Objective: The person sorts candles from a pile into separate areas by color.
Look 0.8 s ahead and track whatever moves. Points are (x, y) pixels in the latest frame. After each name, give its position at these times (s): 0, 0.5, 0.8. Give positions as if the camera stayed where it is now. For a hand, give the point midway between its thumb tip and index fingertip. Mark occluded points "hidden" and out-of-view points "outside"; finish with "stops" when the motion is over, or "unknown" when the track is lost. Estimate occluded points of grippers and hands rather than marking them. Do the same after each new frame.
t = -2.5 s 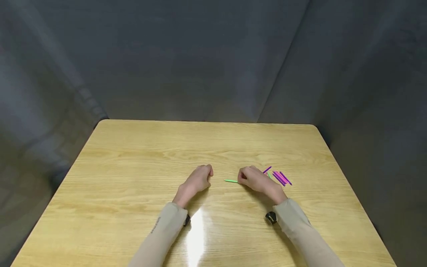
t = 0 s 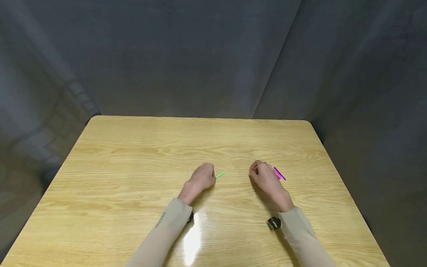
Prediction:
green candle: (220, 174) (206, 173) hidden
left hand: (214, 180) (199, 179) unknown
right hand: (256, 171) (273, 177) unknown

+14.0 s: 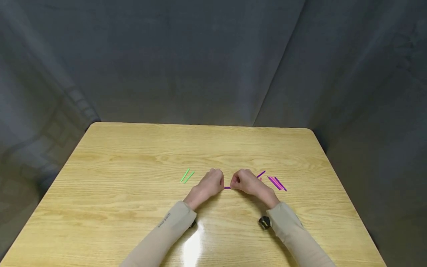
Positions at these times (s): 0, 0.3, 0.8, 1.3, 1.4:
purple candle: (228, 188) (229, 188) (229, 184) (227, 178) hidden
right hand: (235, 188) (236, 186) (249, 187) (251, 201) unknown

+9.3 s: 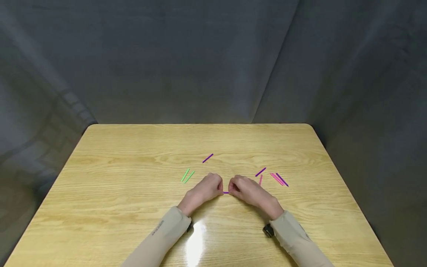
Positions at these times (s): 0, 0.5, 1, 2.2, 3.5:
purple candle: (226, 193) (226, 193) (228, 191) (218, 167) hidden
left hand: (224, 195) (222, 195) (223, 193) (211, 173) unknown
right hand: (233, 193) (233, 193) (241, 194) (254, 191) unknown

